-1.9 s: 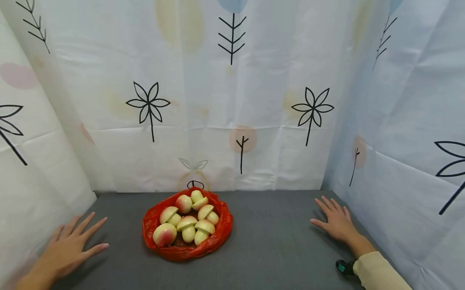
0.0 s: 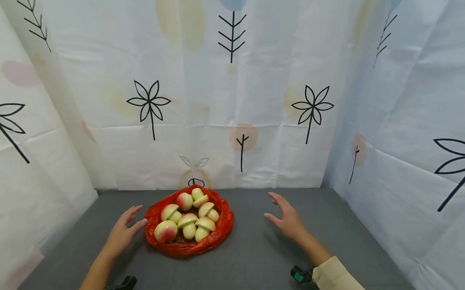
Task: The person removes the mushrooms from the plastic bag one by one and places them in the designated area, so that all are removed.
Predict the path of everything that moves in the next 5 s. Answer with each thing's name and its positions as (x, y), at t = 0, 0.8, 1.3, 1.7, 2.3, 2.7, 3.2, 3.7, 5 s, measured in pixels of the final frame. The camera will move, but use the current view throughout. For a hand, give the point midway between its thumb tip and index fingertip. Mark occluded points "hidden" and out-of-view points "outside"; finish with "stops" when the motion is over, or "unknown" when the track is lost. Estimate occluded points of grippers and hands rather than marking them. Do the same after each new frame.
cream mushroom with pink-tinged cap: (204, 228) (204, 228) (204, 228) (204, 228) (204, 228) (203, 228) (202, 229) (203, 229) (209, 216)
left hand: (142, 214) (154, 215) (152, 220) (150, 222) stops
right hand: (266, 205) (239, 203) (219, 201) (211, 207) (203, 225) (203, 227) (200, 230) (202, 229) (211, 214)

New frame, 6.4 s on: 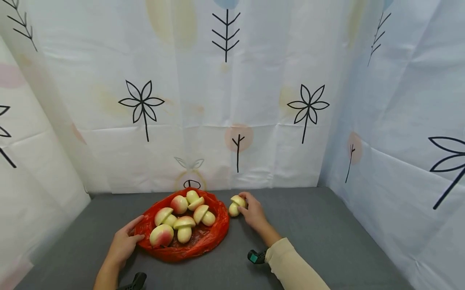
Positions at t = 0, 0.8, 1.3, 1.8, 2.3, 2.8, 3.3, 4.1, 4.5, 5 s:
cream mushroom with pink-tinged cap: (237, 205) (236, 197) (236, 196) (230, 196) (226, 197) (228, 196) stops
right hand: (237, 202) (237, 195) (240, 194) (238, 195) (225, 198) (228, 197) (232, 197) (234, 198) (235, 199) (234, 201)

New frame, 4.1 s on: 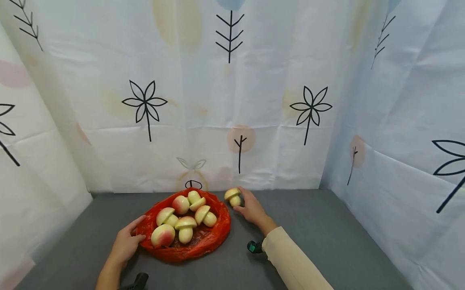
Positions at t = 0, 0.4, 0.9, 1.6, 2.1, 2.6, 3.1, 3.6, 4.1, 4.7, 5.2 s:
cream mushroom with pink-tinged cap: (205, 216) (205, 216) (205, 216) (205, 216) (205, 216) (205, 216) (204, 216) (204, 216) (205, 213) (204, 226) (204, 225)
right hand: (235, 198) (237, 200) (235, 202) (219, 199) (211, 206) (208, 211) (205, 216) (203, 218) (205, 215) (212, 217) (205, 220)

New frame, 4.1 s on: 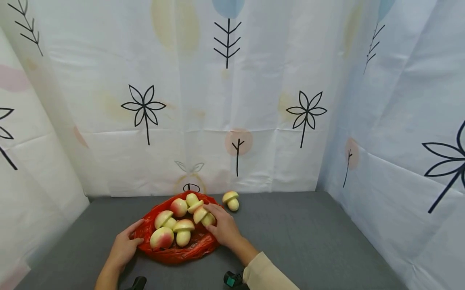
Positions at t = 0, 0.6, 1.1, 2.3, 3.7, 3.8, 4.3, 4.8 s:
cream mushroom with pink-tinged cap: (203, 215) (203, 228) (202, 228) (217, 211) (250, 212) (250, 211) (252, 203) (249, 199)
right hand: (203, 218) (210, 219) (203, 222) (218, 210) (251, 212) (251, 212) (252, 205) (250, 199)

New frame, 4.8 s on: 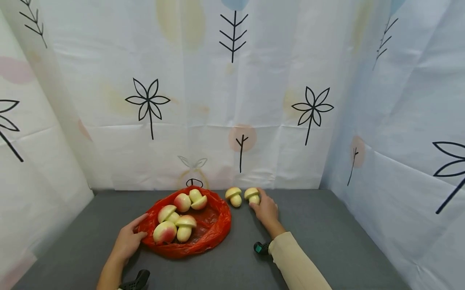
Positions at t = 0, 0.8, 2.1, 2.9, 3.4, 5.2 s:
right hand: (253, 196) (251, 195) (255, 197) (256, 197) (253, 196) (191, 207)

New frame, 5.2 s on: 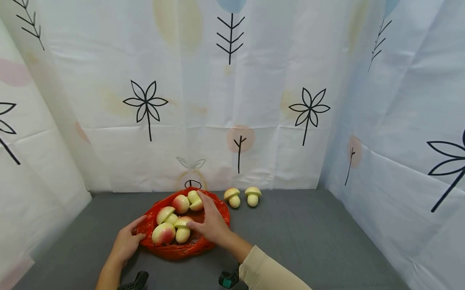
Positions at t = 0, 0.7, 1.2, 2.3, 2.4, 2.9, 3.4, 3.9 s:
cream mushroom with pink-tinged cap: (183, 229) (183, 229) (183, 229) (184, 227) (185, 226) (188, 221) (197, 218) (214, 218)
right hand: (190, 208) (183, 218) (179, 225) (180, 227) (180, 226) (183, 219) (192, 217) (210, 217)

